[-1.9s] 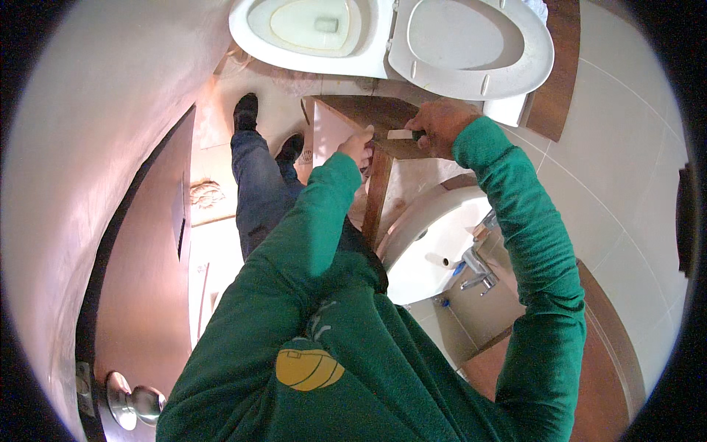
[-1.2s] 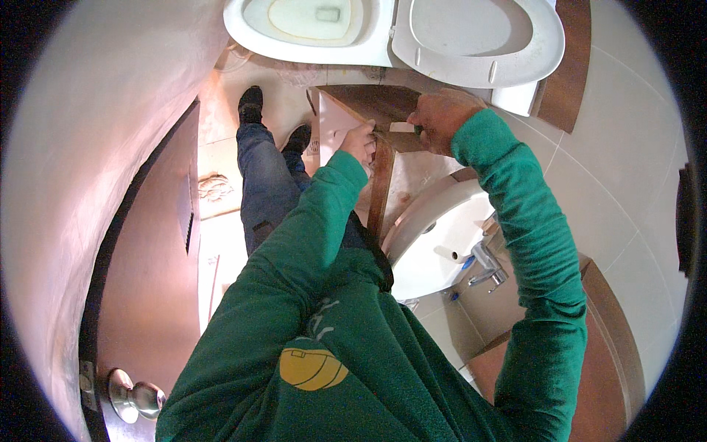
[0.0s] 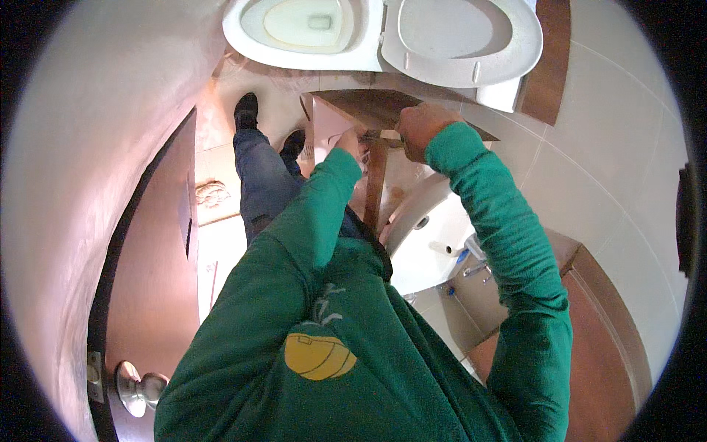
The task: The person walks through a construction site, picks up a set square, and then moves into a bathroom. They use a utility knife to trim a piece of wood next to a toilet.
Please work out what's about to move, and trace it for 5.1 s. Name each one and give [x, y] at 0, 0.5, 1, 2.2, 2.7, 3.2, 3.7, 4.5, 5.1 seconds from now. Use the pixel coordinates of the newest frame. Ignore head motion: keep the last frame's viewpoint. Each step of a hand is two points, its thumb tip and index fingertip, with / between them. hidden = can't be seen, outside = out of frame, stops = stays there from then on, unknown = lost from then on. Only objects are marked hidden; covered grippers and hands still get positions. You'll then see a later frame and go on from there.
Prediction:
green-handled knife: [392, 135] [408, 138] [403, 141] [419, 147] [409, 151] [452, 157] [471, 215] [416, 276] [390, 264]
thin brown wood strip: hidden hidden hidden [360, 137] [363, 138] [350, 134] [315, 146] [318, 168] [310, 164]
left hand: [365, 130]/[371, 133] [375, 128]/[380, 132] [366, 133]/[372, 136] [380, 130]/[389, 142] [374, 137]/[383, 146] [368, 139]/[370, 145] [327, 157]/[332, 154] [315, 167]/[319, 166] [305, 216]/[300, 206]
right hand: [417, 144]/[411, 138] [433, 142]/[421, 137] [426, 144]/[418, 141] [444, 162]/[432, 147] [432, 167]/[425, 153] [472, 204]/[475, 177] [467, 259]/[479, 235] [413, 307]/[425, 292] [393, 299]/[406, 281]

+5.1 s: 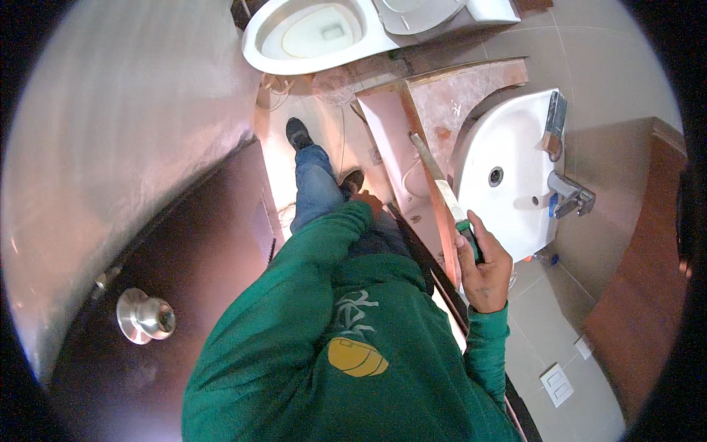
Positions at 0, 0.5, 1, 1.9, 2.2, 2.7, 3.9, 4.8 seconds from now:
green-handled knife: [449, 197] [469, 211] [492, 262] [413, 230] [375, 173] [316, 64] [320, 96] [317, 105]
left hand: [378, 206]/[372, 199] [382, 230]/[383, 220] [407, 253]/[407, 244] [421, 205]/[422, 206] [387, 176]/[391, 182] [314, 78]/[313, 72] [328, 121]/[319, 127] [304, 138]/[305, 114]
right hand: [465, 241]/[475, 215] [475, 252]/[487, 229] [489, 299]/[499, 278] [415, 269]/[413, 260] [380, 211]/[375, 213] [319, 230]/[331, 236] outside/[469, 398] outside/[513, 374]

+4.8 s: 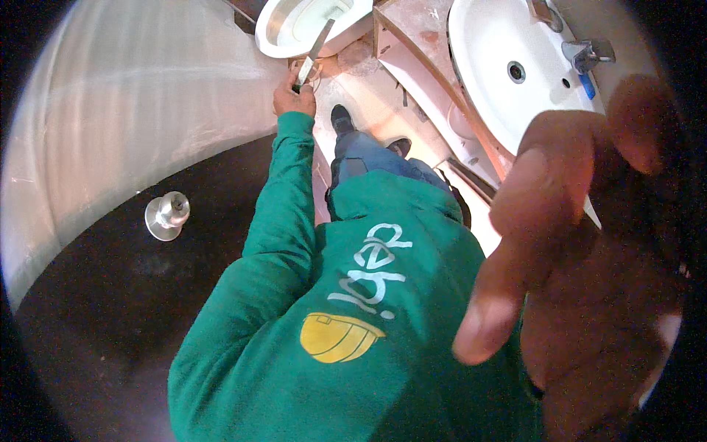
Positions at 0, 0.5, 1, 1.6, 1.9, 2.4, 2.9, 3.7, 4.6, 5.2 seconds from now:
green-handled knife: [310, 60] [315, 65] [325, 35] [362, 19] [361, 12] [369, 15] [375, 12] [372, 15] [376, 13] [380, 16]
left hand: [309, 88]/[304, 70] [312, 82]/[307, 63] [336, 49]/[332, 45] [380, 25]/[381, 27] [355, 19]/[371, 23] [364, 20]/[369, 18] [371, 15]/[377, 12] [371, 19]/[373, 13] [368, 18]/[365, 12] [373, 22]/[368, 16]
right hand: [447, 225]/[388, 32] [434, 164]/[447, 133] [416, 129]/[417, 125] [415, 54]/[418, 46] [411, 51]/[414, 43] [393, 41]/[388, 29] [376, 23]/[391, 16] [373, 19]/[391, 15] [384, 22]/[395, 6] [384, 20]/[394, 4]

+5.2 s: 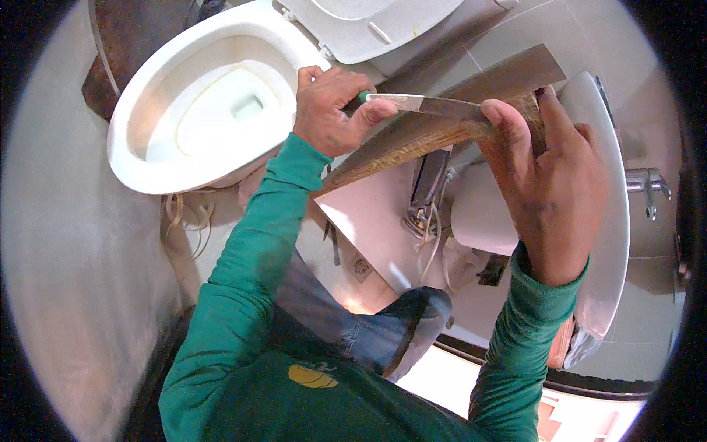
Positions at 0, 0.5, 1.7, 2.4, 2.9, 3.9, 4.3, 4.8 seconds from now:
green-handled knife: [407, 102] [405, 104] [405, 117] [396, 109] [398, 115] [396, 116] [399, 123] [393, 118]
left hand: [395, 113]/[367, 98] [397, 119]/[367, 104] [409, 136]/[378, 128] [390, 123]/[363, 107] [395, 130]/[366, 114] [394, 131]/[361, 116] [396, 137]/[366, 126] [383, 128]/[357, 111]
right hand: [497, 119]/[538, 90] [498, 120]/[534, 97] [491, 117]/[536, 88] [479, 115]/[537, 88] [482, 115]/[539, 90] [481, 122]/[540, 88] [479, 116]/[529, 89] [479, 129]/[548, 92]

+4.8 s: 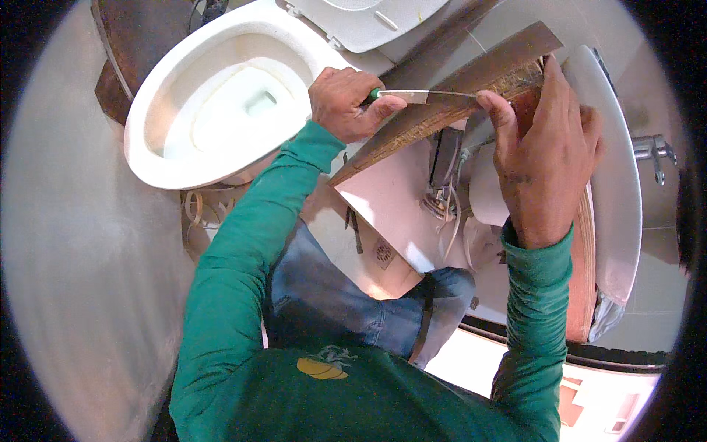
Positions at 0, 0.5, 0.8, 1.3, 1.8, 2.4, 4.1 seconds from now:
green-handled knife: [409, 96] [399, 104] [404, 105] [397, 95] [394, 97] [401, 104] [400, 112]
left hand: [401, 105]/[373, 93] [399, 118]/[371, 106] [400, 118]/[372, 107] [391, 106]/[365, 96] [384, 105]/[361, 97] [388, 111]/[374, 112] [393, 122]/[373, 121]
right hand: [491, 95]/[548, 58] [466, 91]/[541, 47] [474, 92]/[546, 54] [461, 94]/[462, 41] [464, 94]/[455, 69] [471, 101]/[452, 76] [467, 102]/[448, 86]

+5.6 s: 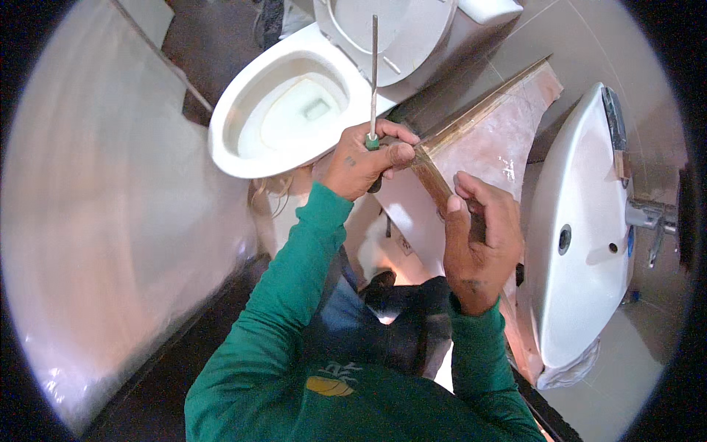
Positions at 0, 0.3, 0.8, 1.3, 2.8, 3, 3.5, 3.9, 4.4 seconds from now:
green-handled knife: [373, 108] [301, 168] [324, 268] [308, 105] [394, 139] [404, 146] [400, 157] stops
left hand: [413, 149]/[409, 144] [338, 178]/[335, 182] [316, 255]/[331, 255] [300, 111]/[327, 115] [404, 163]/[408, 174] [417, 174]/[414, 181] [417, 174]/[423, 179] [410, 170]/[424, 172] [410, 171]/[427, 176]
right hand: [463, 201]/[467, 182] [467, 201]/[464, 183] [455, 195]/[455, 178] [322, 109]/[333, 79] [361, 140]/[385, 143] [383, 149]/[390, 143] [364, 151]/[394, 155] stops

